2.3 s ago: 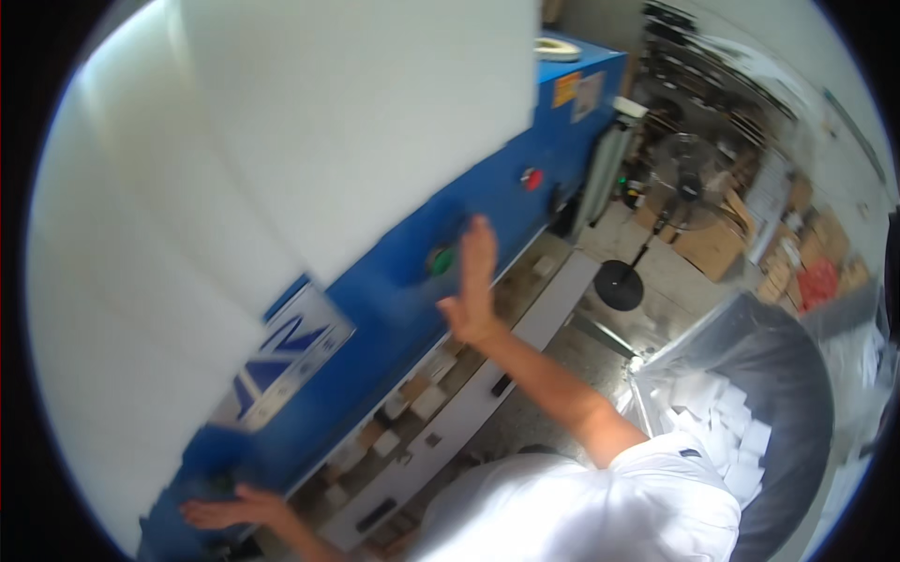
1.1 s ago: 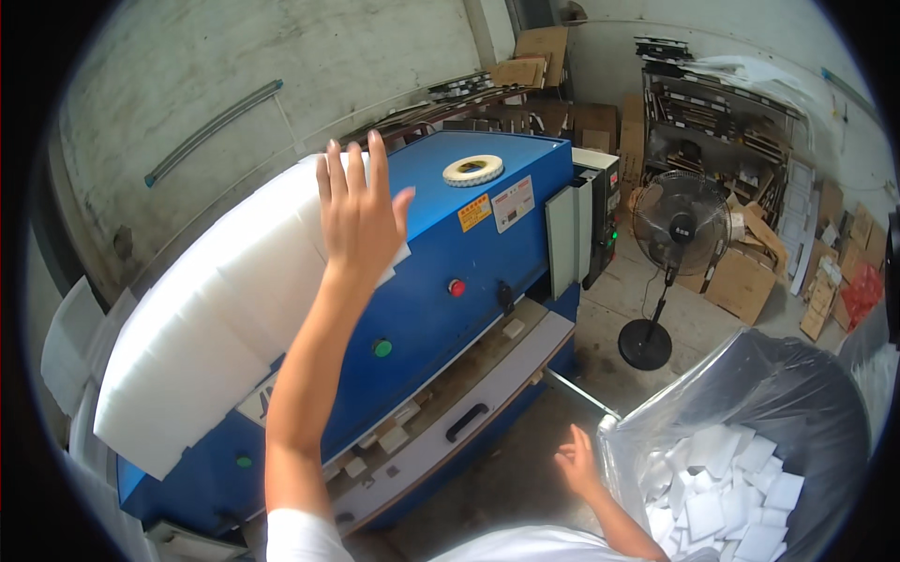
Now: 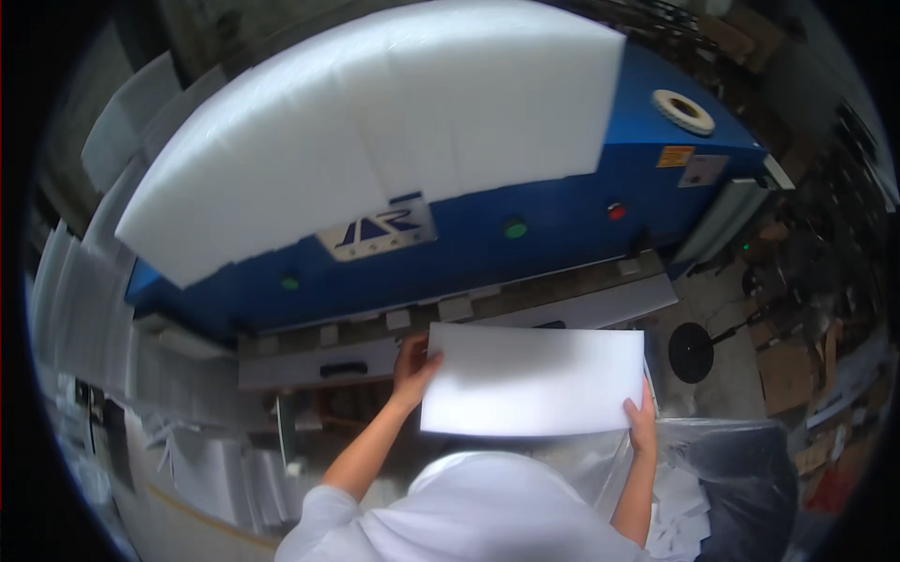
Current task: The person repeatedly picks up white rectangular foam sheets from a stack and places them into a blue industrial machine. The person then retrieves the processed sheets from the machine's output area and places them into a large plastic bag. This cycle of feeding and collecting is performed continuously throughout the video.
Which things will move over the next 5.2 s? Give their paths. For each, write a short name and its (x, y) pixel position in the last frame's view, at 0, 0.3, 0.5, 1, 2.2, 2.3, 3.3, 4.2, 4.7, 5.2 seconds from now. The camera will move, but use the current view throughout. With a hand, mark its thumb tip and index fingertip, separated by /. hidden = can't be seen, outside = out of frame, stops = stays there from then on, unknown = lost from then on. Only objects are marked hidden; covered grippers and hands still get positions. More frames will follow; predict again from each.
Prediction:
white foam sheet: (533, 381) (598, 349) (639, 339) (624, 318) (582, 288) (582, 288) (581, 277) (433, 327) hidden hidden
left hand: (439, 355)/(430, 336) (372, 357)/(361, 348) (352, 358)/(335, 349) (366, 357)/(337, 348) (366, 308)/(362, 301) (358, 311)/(353, 305) (580, 314)/(590, 289) (365, 354)/(358, 341) (372, 303)/(369, 295) (353, 332)/(338, 314)
right hand: (627, 398)/(641, 376) (674, 397)/(681, 386) (687, 399)/(694, 393) (662, 365)/(666, 363) (503, 275)/(503, 268) (500, 277)/(499, 272) (652, 495)/(648, 476) (528, 338)/(540, 314) (506, 287)/(507, 273) (520, 282)/(556, 260)

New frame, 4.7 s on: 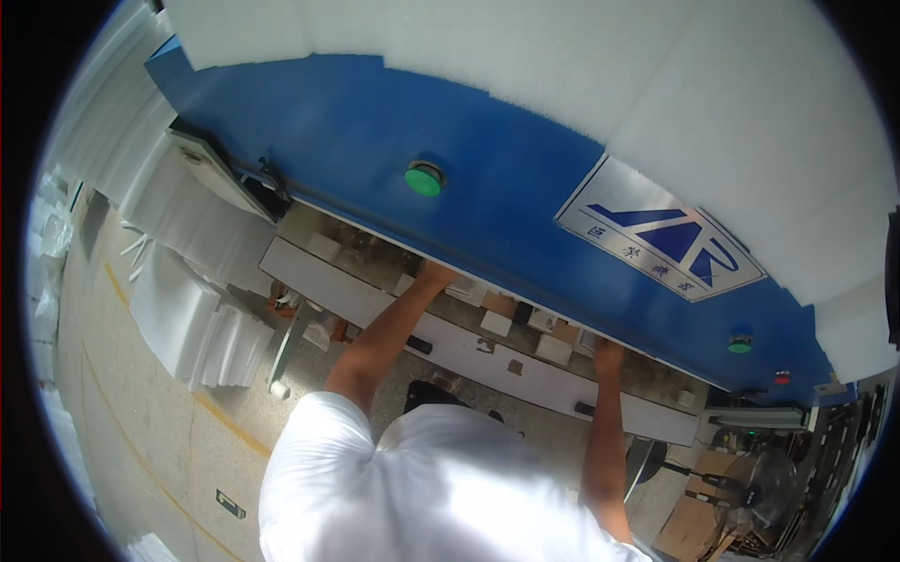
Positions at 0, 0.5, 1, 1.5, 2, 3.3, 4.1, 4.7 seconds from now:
white foam sheet: hidden hidden hidden (859, 331) (854, 335) (657, 425) (663, 383) (668, 386)
left hand: (463, 248)/(465, 237) (460, 306)/(461, 276) (464, 181)/(404, 117) (689, 426)/(733, 416) unknown
right hand: (599, 331)/(609, 319) (653, 373)/(689, 375) (711, 318)/(758, 316) (597, 458)/(634, 447) (608, 526)/(621, 517) (629, 409)/(641, 393) (603, 357)/(613, 343) (591, 322)/(599, 309)

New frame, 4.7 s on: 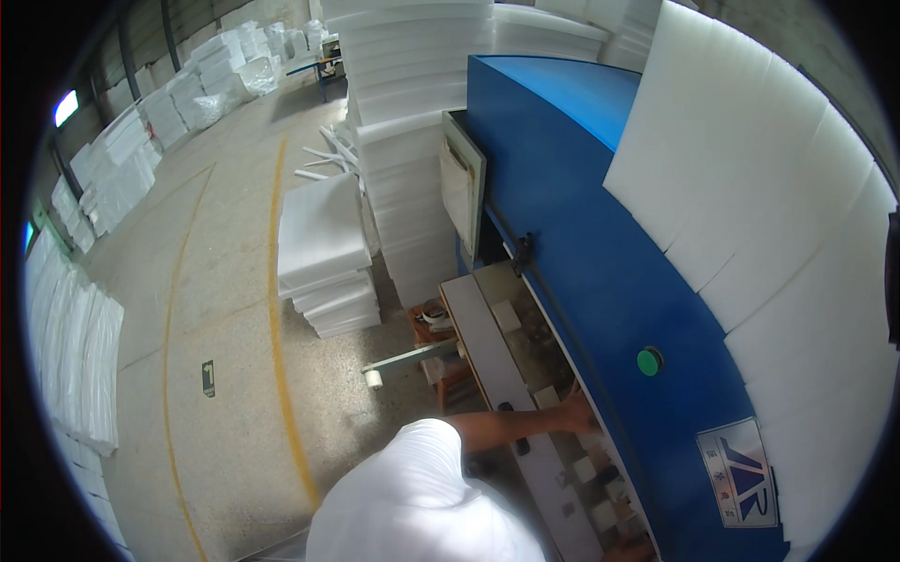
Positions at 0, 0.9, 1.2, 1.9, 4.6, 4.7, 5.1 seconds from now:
left hand: (602, 432)/(619, 395) (544, 515)/(548, 503) outside outside unknown
right hand: (641, 518)/(653, 512) outside outside outside outside outside outside

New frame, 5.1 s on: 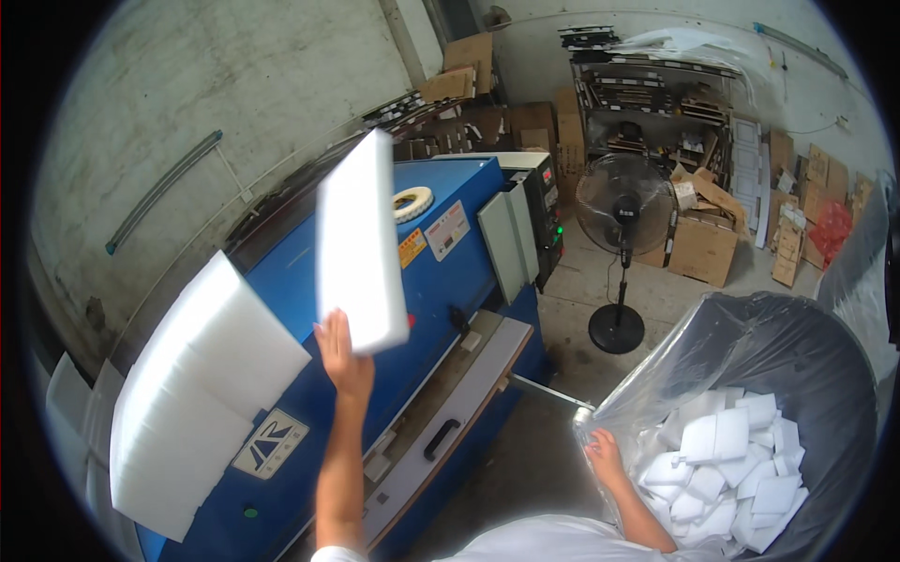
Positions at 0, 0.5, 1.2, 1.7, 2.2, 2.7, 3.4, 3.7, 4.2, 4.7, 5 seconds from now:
white foam sheet: (360, 243) (450, 453) (539, 377) (497, 376) (443, 398) (443, 398) (443, 398) (454, 390) (410, 479) (362, 475) hidden
left hand: (361, 345)/(345, 323) (397, 497)/(382, 485) (357, 536)/(343, 534) (359, 530)/(337, 533) (348, 505)/(338, 501) (323, 511)/(321, 509) (518, 409)/(497, 382) (501, 413)/(493, 389) (388, 538)/(371, 529) (329, 504)/(321, 501) (332, 498)/(327, 495)
right hand: (585, 448)/(591, 431) (550, 411)/(541, 389) (609, 386)/(618, 371) (538, 385)/(547, 373) (433, 428)/(425, 405) (396, 419)/(394, 413) (635, 433)/(611, 424) (634, 453)/(617, 449) (520, 431)/(515, 412) (400, 429)/(394, 412) (409, 422)/(402, 414)

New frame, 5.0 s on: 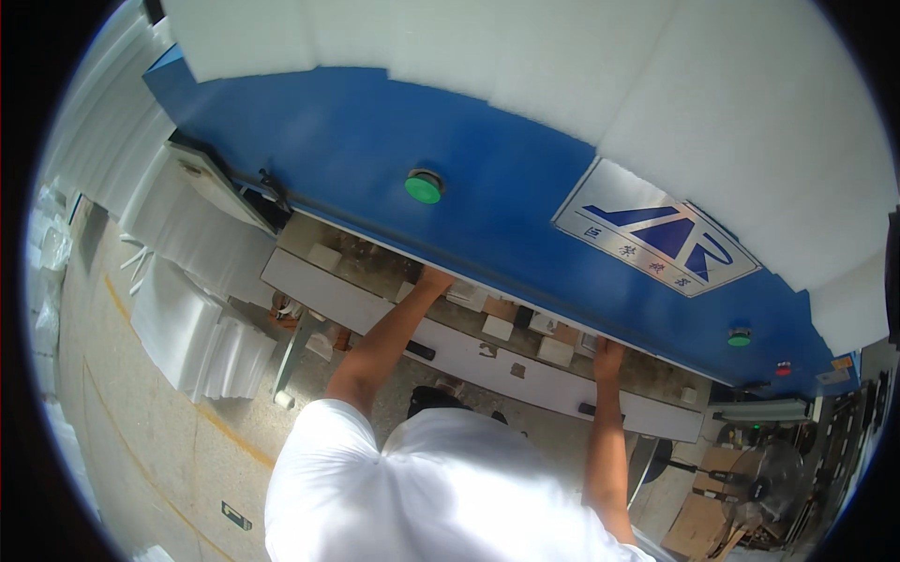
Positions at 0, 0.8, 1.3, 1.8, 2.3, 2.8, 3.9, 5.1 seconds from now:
white foam sheet: hidden hidden hidden (870, 334) (851, 340) (764, 402) (654, 444) (668, 385)
left hand: (460, 250)/(460, 241) (446, 300)/(444, 272) (454, 189)/(392, 122) (726, 449)/(796, 440) unknown
right hand: (603, 334)/(610, 321) (653, 372)/(688, 372) (714, 317)/(759, 309) (586, 450)/(623, 437) (609, 525)/(626, 522) (626, 529)/(631, 517) (646, 514)/(649, 511) (600, 321)/(605, 313)

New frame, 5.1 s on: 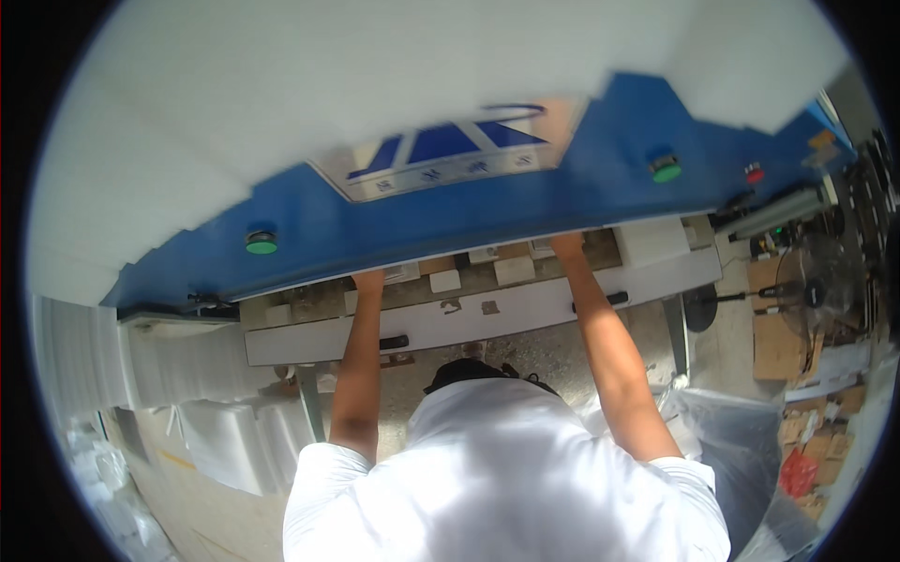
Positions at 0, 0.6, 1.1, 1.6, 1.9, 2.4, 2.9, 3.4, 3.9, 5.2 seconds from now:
white foam sheet: (651, 242) (651, 242) (648, 221) (623, 353) (503, 293) hidden hidden hidden hidden hidden
white foam sheet: hidden hidden hidden hidden hidden hidden hidden (800, 29) (800, 29) (678, 406)
left hand: (372, 245)/(362, 237) (614, 437)/(635, 409) (627, 258)/(639, 224) (536, 398)/(522, 353) (403, 333)/(394, 312) (385, 236)/(381, 226) (382, 298)/(361, 277) (246, 220)/(185, 226) (575, 307)/(638, 281) (495, 330)/(481, 289)
right hand: (548, 215)/(549, 205) (693, 416)/(696, 397) (680, 466)/(677, 446) (692, 371)/(695, 352) (609, 303)/(617, 281) (554, 223)/(559, 203) (616, 233)/(655, 214) (617, 157)/(670, 117) (595, 339)/(635, 307) (719, 401)/(709, 359)

